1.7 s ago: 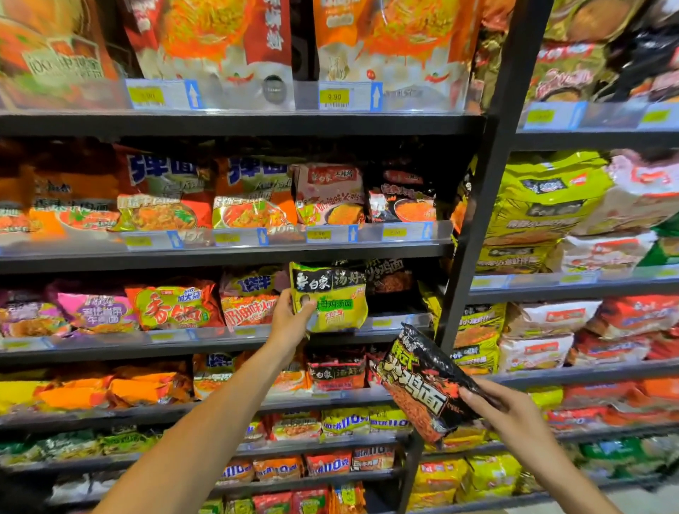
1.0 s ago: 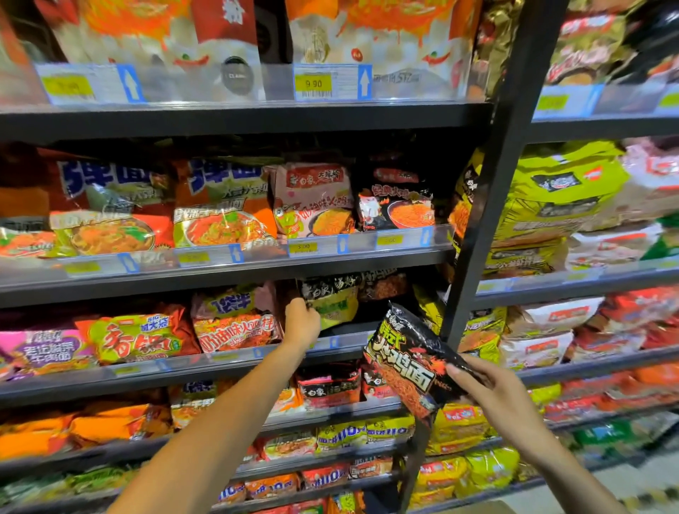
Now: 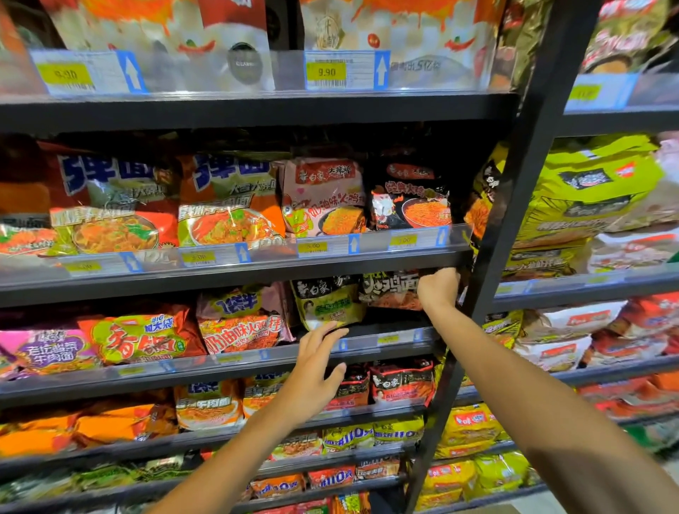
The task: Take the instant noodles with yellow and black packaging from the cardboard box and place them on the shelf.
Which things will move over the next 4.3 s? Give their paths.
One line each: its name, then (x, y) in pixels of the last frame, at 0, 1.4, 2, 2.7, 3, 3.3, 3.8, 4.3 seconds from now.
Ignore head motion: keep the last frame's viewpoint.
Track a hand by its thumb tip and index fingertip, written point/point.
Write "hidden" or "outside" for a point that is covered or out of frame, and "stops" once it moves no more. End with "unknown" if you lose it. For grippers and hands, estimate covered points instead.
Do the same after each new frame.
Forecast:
left hand: (346, 360)/(348, 328) (377, 399)/(371, 363) outside outside outside outside outside outside
right hand: (435, 282)/(431, 279) (436, 383)/(437, 347) outside outside outside outside outside outside

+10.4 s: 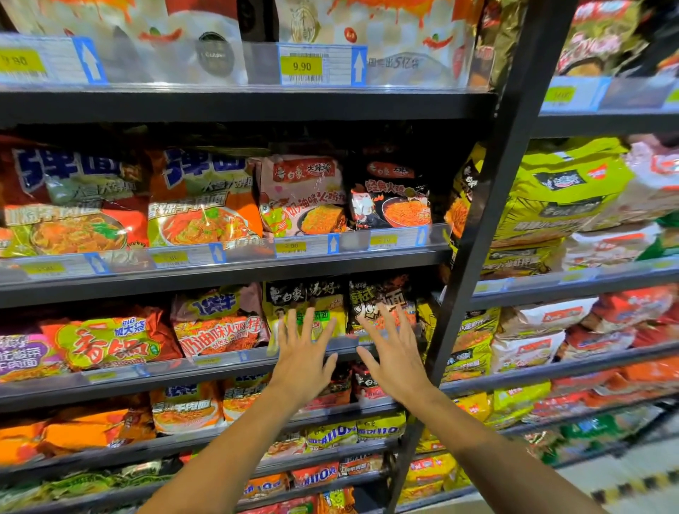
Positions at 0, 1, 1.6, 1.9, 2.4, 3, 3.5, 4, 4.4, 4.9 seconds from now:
left hand: (334, 352)/(331, 314) (348, 294)/(341, 254) (350, 251)/(331, 225) (331, 248)/(322, 223) (266, 275)/(263, 240) (216, 260)/(218, 231) (180, 255)/(190, 226) (101, 260)/(102, 238) (47, 264)/(63, 240) outside
right hand: (361, 346)/(363, 317) (397, 256)/(391, 219) (377, 238)/(369, 215) (378, 229)/(371, 214) (357, 248)/(356, 214) (254, 241)/(272, 221) (225, 233)/(238, 192) (145, 254)/(167, 237) (135, 259)/(152, 228) outside/(27, 245)

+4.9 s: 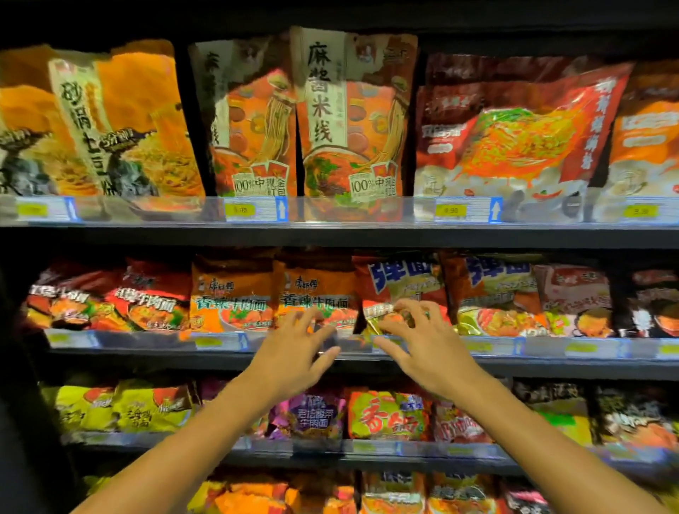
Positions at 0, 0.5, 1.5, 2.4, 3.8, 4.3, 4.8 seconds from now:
left hand: (337, 346)/(334, 326) (317, 345)/(319, 323) (153, 344)/(161, 304) (81, 328)/(77, 312) (134, 345)/(150, 308) (182, 342)/(189, 314) (243, 342)/(256, 308)
right hand: (379, 338)/(380, 325) (363, 337)/(367, 319) (187, 338)/(206, 313) (98, 347)/(122, 322) (163, 335)/(181, 303) (206, 325)/(226, 293) (279, 320)/(309, 300)

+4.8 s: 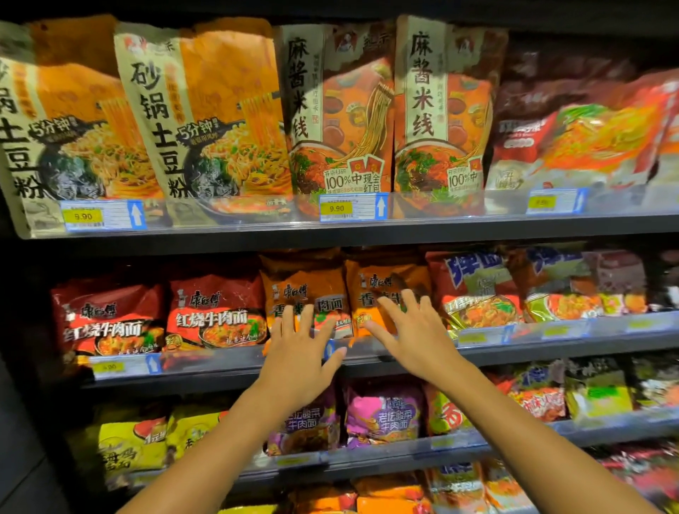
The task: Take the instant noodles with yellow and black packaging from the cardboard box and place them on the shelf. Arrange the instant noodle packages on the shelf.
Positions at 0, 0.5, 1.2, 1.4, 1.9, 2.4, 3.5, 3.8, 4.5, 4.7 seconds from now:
left hand: (348, 349)/(333, 313) (343, 362)/(333, 325) (361, 418)/(346, 355) (377, 472)/(359, 391) outside/(483, 485) unknown
right hand: (370, 322)/(383, 300) (408, 345)/(402, 311) (498, 410)/(489, 352) (551, 458)/(539, 384) outside unknown

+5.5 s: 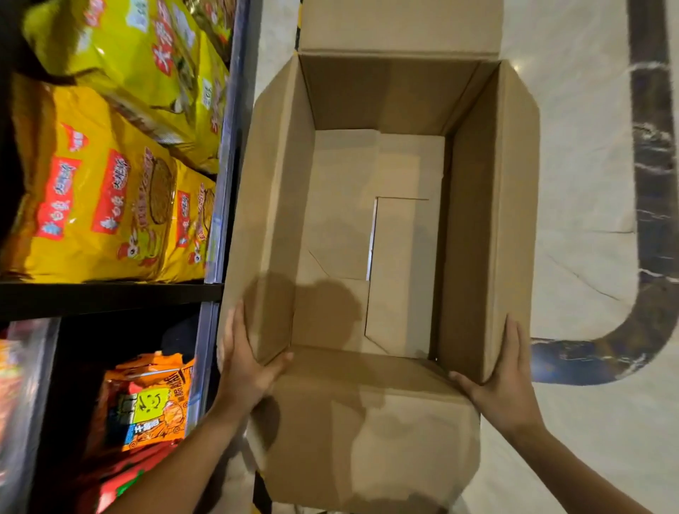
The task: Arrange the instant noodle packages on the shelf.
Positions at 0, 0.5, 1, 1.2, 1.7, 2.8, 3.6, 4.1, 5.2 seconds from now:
open cardboard box: (373, 244) (375, 243) (401, 207) (464, 86) hidden hidden hidden hidden outside
left hand: (294, 355)/(243, 300) (269, 346)/(254, 301) (218, 369)/(196, 285) unknown
right hand: (449, 373)/(513, 316) (468, 375)/(500, 308) (618, 438)/outside unknown

